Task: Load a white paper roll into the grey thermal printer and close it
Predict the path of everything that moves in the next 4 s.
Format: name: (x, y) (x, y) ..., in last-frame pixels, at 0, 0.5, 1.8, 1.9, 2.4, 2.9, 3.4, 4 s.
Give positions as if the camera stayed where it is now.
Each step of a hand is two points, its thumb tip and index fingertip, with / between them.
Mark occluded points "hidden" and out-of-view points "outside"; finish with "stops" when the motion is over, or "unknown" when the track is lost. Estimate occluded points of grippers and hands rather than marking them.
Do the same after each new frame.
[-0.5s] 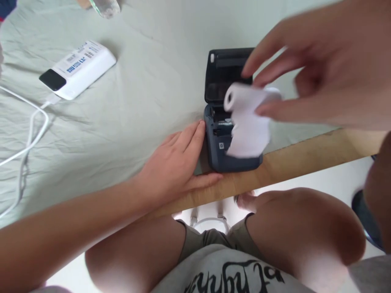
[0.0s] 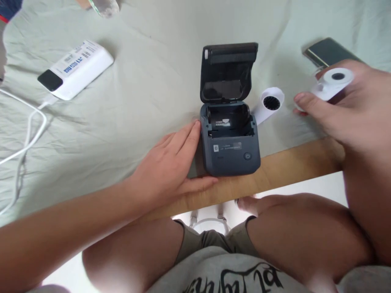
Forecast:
white paper roll with narrow core: (327, 86) (308, 89) stops
white paper roll with wide black core: (268, 104) (268, 104) (225, 116) (227, 121) (236, 150) stops
left hand: (214, 176)/(203, 122) (214, 179)/(204, 122) (216, 181)/(205, 123) (216, 181)/(206, 120) (211, 176)/(226, 152) (208, 175)/(223, 153) (217, 181)/(218, 131) (215, 180)/(207, 124)
right hand: (276, 102)/(299, 94) (270, 112)/(281, 66) (236, 114)/(227, 120) (238, 116)/(230, 124) (256, 116)/(252, 79) (249, 121)/(235, 93) (238, 129)/(226, 103) (242, 126)/(240, 95)

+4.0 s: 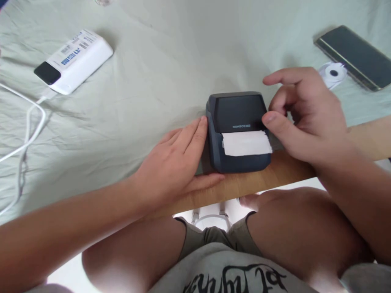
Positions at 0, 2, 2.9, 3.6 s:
white paper roll with narrow core: (331, 77) (331, 77) (331, 77) (325, 90)
white paper roll with wide black core: (246, 143) (333, 82) (281, 99) (281, 99)
left hand: (221, 177)/(212, 119) (219, 169)/(212, 116) stops
right hand: (251, 121)/(248, 88) (269, 93)/(297, 95) (303, 90)/(307, 51) (291, 108)/(305, 76)

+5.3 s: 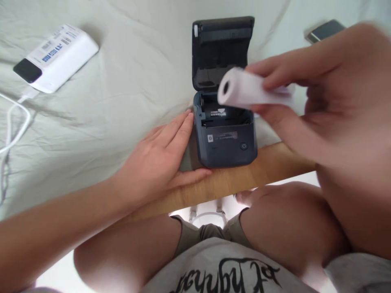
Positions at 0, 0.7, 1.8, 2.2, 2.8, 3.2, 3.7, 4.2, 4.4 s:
white paper roll with narrow core: (250, 90) (224, 104) (231, 140) (231, 140) (231, 140) (231, 140) (231, 140) (231, 140) (224, 116)
left hand: (209, 171)/(200, 113) (210, 170)/(202, 116) (202, 166)/(221, 147) (209, 175)/(214, 117) (211, 174)/(201, 111) (208, 175)/(203, 115) (208, 167)/(198, 108) (207, 171)/(199, 110) (208, 172)/(200, 113)
right hand: (246, 90)/(227, 90) (232, 97)/(226, 100) (267, 78)/(243, 29) (273, 122)/(233, 112) (259, 128)/(248, 124) (252, 132)/(262, 133) (253, 123)/(272, 119) (222, 116)/(232, 103) (223, 114)/(224, 106)

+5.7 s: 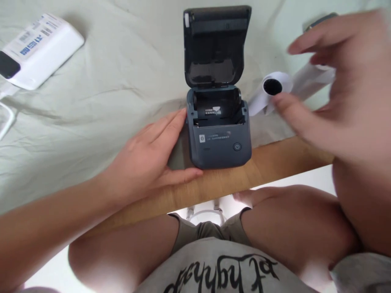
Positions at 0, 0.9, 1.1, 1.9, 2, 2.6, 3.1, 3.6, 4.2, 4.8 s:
white paper roll with wide black core: (268, 93) (245, 104) (232, 92) (220, 97) (219, 101) (263, 90) stops
left hand: (198, 174)/(192, 110) (199, 178)/(194, 108) (200, 176)/(195, 111) (201, 174)/(196, 111) (201, 173)/(195, 110) (197, 167)/(215, 145) (197, 170)/(217, 148) (200, 172)/(206, 117) (201, 179)/(195, 112) (204, 173)/(193, 107)
right hand: (284, 93)/(304, 51) (243, 115)/(210, 88) (233, 102)/(200, 79) (228, 102)/(219, 106) (229, 101)/(220, 106) (215, 105)/(234, 52) (251, 94)/(245, 57) (222, 111)/(213, 90) (237, 93)/(225, 86) (227, 131)/(220, 75)

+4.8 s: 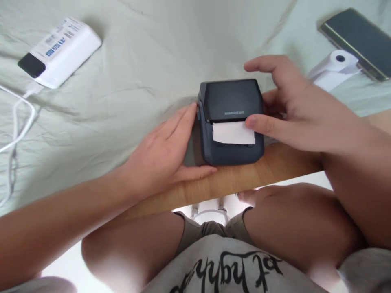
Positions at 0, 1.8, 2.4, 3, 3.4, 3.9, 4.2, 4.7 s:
white paper roll with narrow core: (331, 69) (331, 69) (314, 76) (262, 90) (230, 99) (234, 122) stops
left hand: (214, 169)/(203, 104) (214, 173)/(206, 108) (213, 169)/(201, 107) (227, 155)/(219, 100) (217, 168)/(210, 105) (208, 166)/(227, 137) (208, 161)/(219, 147) (211, 166)/(224, 132)
right hand: (238, 127)/(232, 73) (304, 76)/(327, 19) (290, 93)/(292, 60) unknown

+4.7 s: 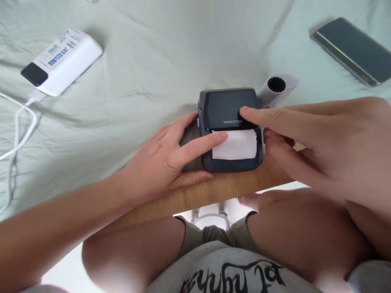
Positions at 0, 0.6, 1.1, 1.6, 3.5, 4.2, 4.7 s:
white paper roll with narrow core: (235, 144) (235, 144) (235, 144) (235, 144) hidden (333, 58) (333, 58)
white paper roll with wide black core: (272, 90) (272, 90) (272, 90) (272, 90) (272, 90) (272, 91) (251, 93)
left hand: (210, 171)/(223, 137) (210, 175)/(202, 108) (212, 183)/(205, 115) (212, 177)/(199, 113) (208, 175)/(204, 113) (208, 183)/(205, 113) (211, 180)/(207, 115)
right hand: (272, 135)/(234, 116) (258, 140)/(239, 117) (253, 140)/(250, 132) (258, 125)/(260, 116) unknown

